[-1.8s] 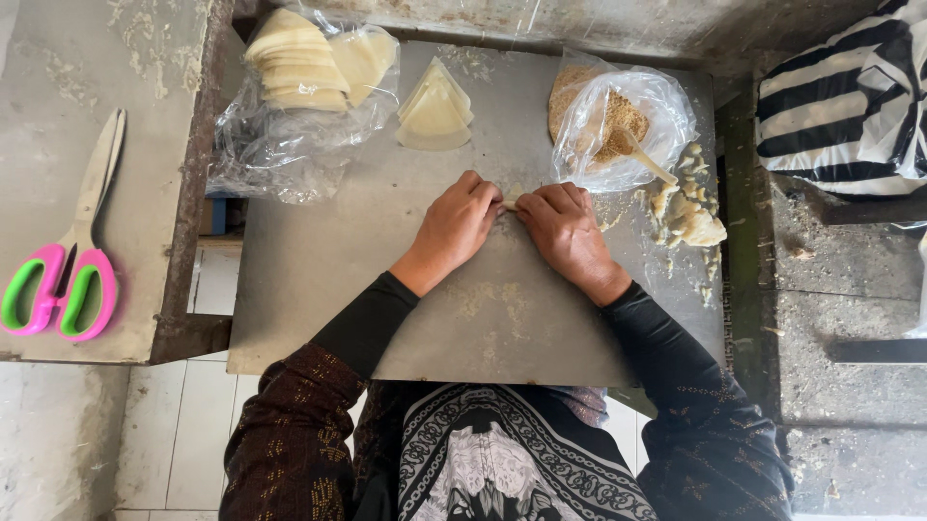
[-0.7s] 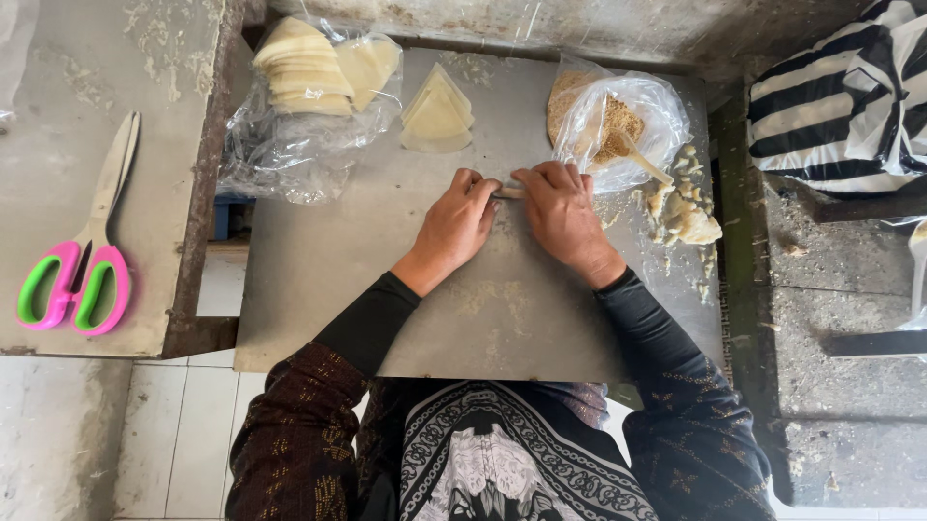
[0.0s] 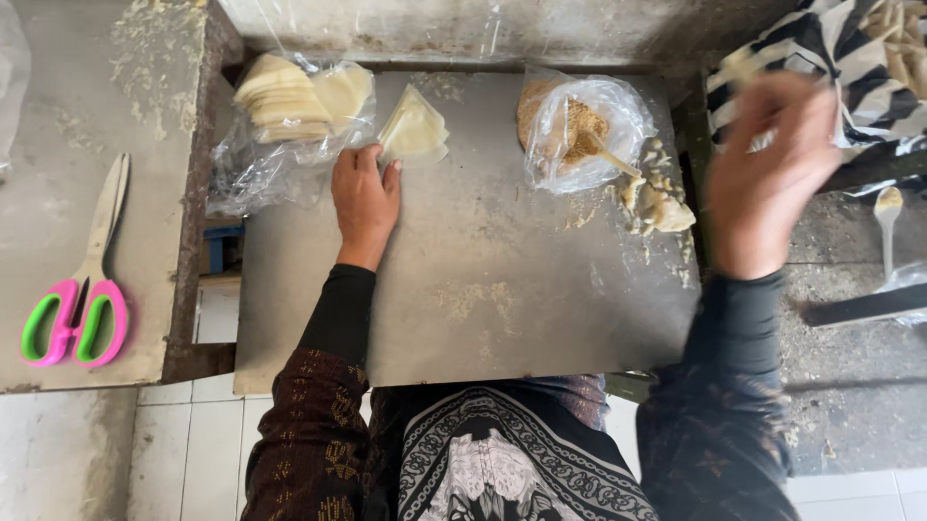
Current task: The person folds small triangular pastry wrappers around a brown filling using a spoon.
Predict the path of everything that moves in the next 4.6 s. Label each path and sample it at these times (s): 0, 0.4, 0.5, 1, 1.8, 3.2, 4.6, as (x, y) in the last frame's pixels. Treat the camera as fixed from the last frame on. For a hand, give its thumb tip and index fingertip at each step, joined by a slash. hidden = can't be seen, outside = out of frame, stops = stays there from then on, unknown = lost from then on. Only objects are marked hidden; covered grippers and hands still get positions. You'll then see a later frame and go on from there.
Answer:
triangular pastry wrapper: (414, 124) (414, 129) (413, 129) (408, 118) (487, 77) (489, 222) (484, 224)
small plastic filling spoon: (608, 155) (608, 155) (608, 155) (608, 155) (608, 155) (599, 160) (516, 224)
left hand: (396, 164)/(379, 146) (390, 153)/(381, 151) (389, 151)/(378, 147) (393, 147)/(386, 136) (407, 158)/(401, 147) (462, 225)/(453, 221) (457, 226)/(448, 218)
right hand: (760, 99)/(760, 98) (860, 62)/(865, 33) (759, 87)/(756, 68) (405, 164)/(411, 145) (496, 77)/(498, 80) (606, 175)/(618, 178) (537, 225)/(538, 230)

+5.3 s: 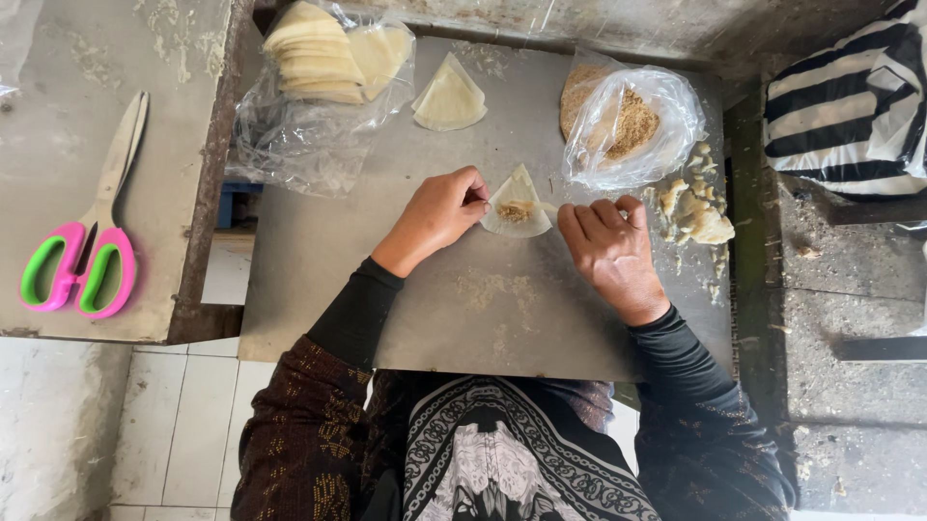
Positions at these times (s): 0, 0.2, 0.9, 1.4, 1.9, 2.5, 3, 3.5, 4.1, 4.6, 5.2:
small plastic filling spoon: (550, 208) (551, 209) (679, 170) (647, 168) stops
left hand: (487, 206)/(478, 199) (486, 205)/(478, 198) (486, 195)/(483, 193) (493, 211)/(488, 199) (496, 216)/(492, 200) (496, 224)/(499, 210) (503, 220)/(501, 209) (500, 202)/(501, 195) (500, 215)/(498, 203) (503, 204)/(498, 197) (502, 196)/(495, 192)
right hand: (579, 225)/(568, 211) (580, 225)/(569, 210) (702, 175)/(703, 182) (556, 232)/(544, 215) (525, 228)/(518, 213) (520, 242)/(519, 220) (516, 233)/(517, 211) (521, 209)/(519, 197) (515, 216)/(516, 204) (513, 216)/(516, 205) (515, 206)/(518, 196)

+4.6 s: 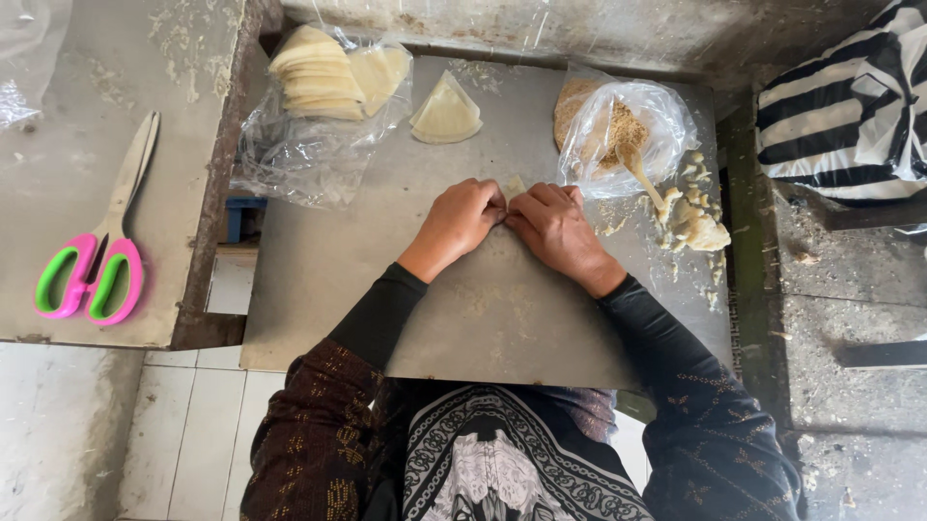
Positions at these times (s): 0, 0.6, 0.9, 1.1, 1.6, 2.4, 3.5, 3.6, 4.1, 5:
triangular pastry wrapper: (446, 111) (446, 111) (446, 111) (446, 111) (446, 111) (446, 111) (446, 111) (446, 111) (443, 105) (519, 181)
left hand: (501, 210)/(496, 203) (500, 202)/(493, 198) (498, 194)/(493, 192) (500, 199)/(494, 195) (505, 197)/(493, 190) (497, 200)/(494, 186) (433, 147)/(420, 124) (434, 146)/(423, 126) (429, 131)/(429, 120) (494, 184)/(494, 190)
right hand: (510, 221)/(512, 210) (511, 211)/(515, 201) (515, 205)/(516, 192) (519, 206)/(518, 197) (520, 201)/(519, 192) (529, 207)/(515, 168) outside outside (474, 178)/(477, 144) (527, 207)/(518, 194)

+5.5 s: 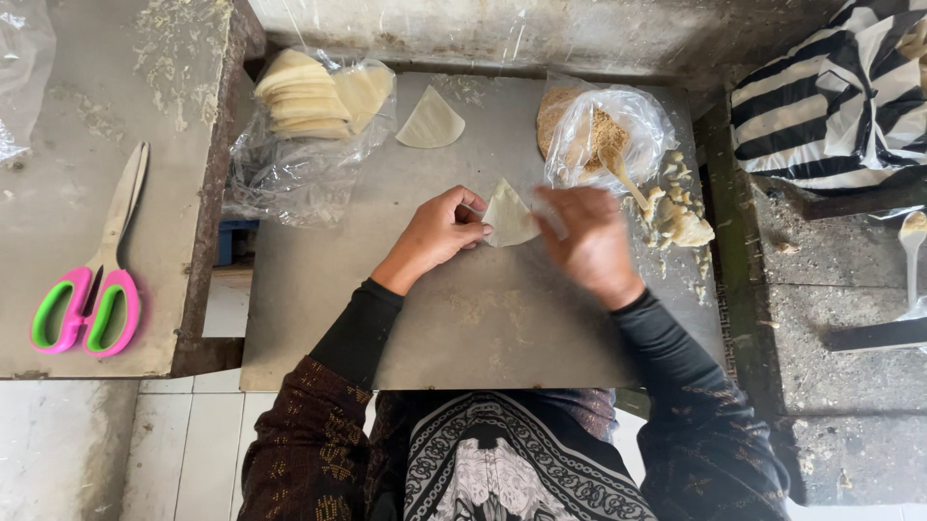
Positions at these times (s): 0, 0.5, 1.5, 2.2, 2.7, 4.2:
small plastic filling spoon: (626, 179) (622, 169) (644, 169) (532, 224) (527, 222) (625, 180)
right hand: (544, 213)/(549, 193) (625, 184)/(639, 189) (659, 174)/(649, 187) (545, 226)/(550, 228) (555, 235)/(550, 224) (534, 241)/(524, 227)

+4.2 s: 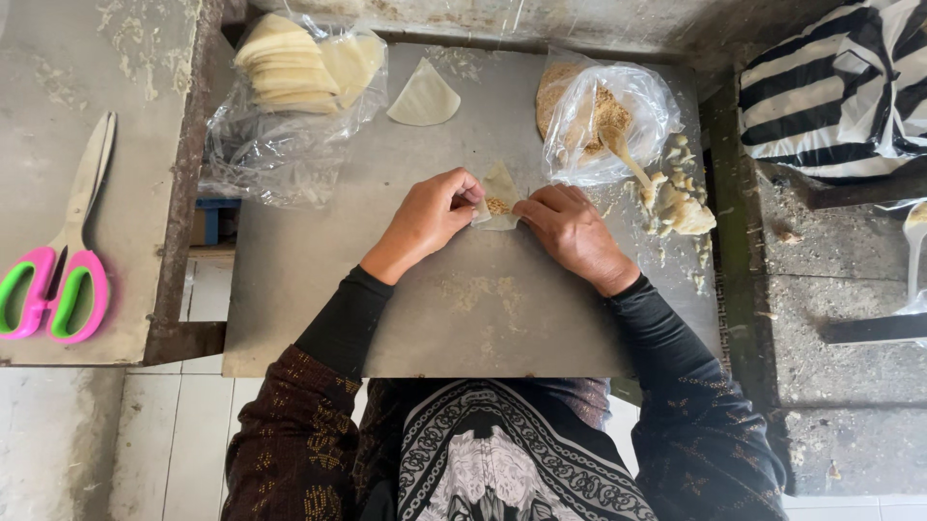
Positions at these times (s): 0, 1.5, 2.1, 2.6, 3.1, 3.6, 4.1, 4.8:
left hand: (474, 208)/(475, 194) (484, 227)/(486, 210) (482, 218)/(484, 204) (488, 218)/(485, 210) (485, 225)/(482, 215) (488, 221)/(482, 216) (487, 211)/(479, 206) (483, 205)/(476, 199)
right hand: (529, 222)/(519, 206) (504, 227)/(499, 209) (510, 211)/(503, 201) (508, 219)/(507, 210) (502, 235)/(501, 220) (501, 231)/(503, 219) (499, 221)/(498, 210) (497, 208)/(498, 200)

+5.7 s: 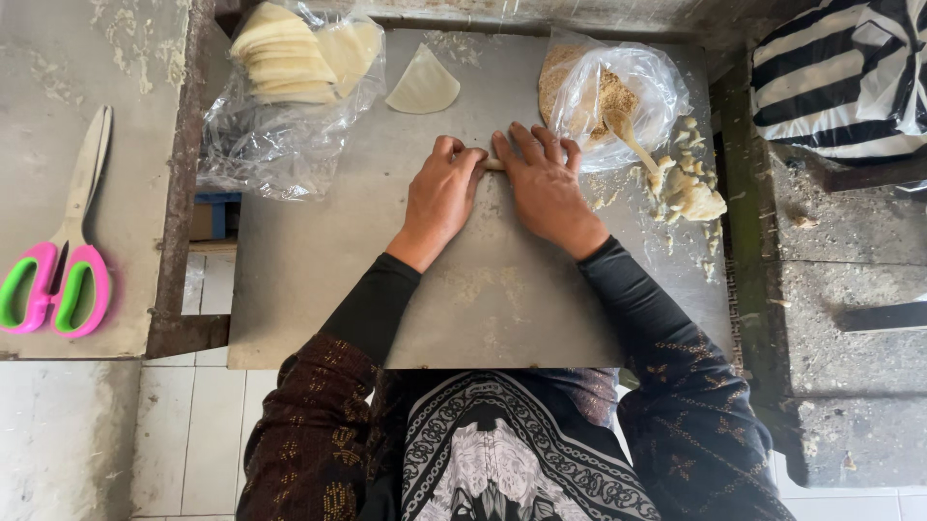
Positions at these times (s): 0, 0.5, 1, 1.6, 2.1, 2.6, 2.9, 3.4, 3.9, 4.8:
triangular pastry wrapper: (492, 164) (504, 163) (738, 63) hidden hidden hidden hidden hidden hidden hidden
triangular pastry wrapper: (423, 84) (423, 84) (423, 84) (438, 75) (459, 70) (523, 183) (505, 207) (494, 208) stops
small plastic filling spoon: (634, 145) (634, 145) (634, 145) (642, 130) (638, 137) (640, 129) (629, 136) (647, 148) (526, 207) (520, 199)
left hand: (481, 169)/(481, 156) (491, 169)/(490, 157) (417, 108)/(393, 88) (415, 96)/(404, 88) (441, 60)/(437, 54) (494, 170)/(491, 165) (478, 216)/(474, 209) (468, 207)/(462, 197) (466, 206)/(460, 197) (460, 201)/(461, 194)
right hand: (523, 177)/(500, 133) (509, 167)/(507, 147) (774, 81)/(767, 83) (645, 146)/(662, 139) (642, 148)/(650, 135) (647, 137)/(648, 133) (644, 141)/(642, 139) (666, 154)/(660, 151) (547, 207)/(547, 200) (555, 219)/(545, 206)

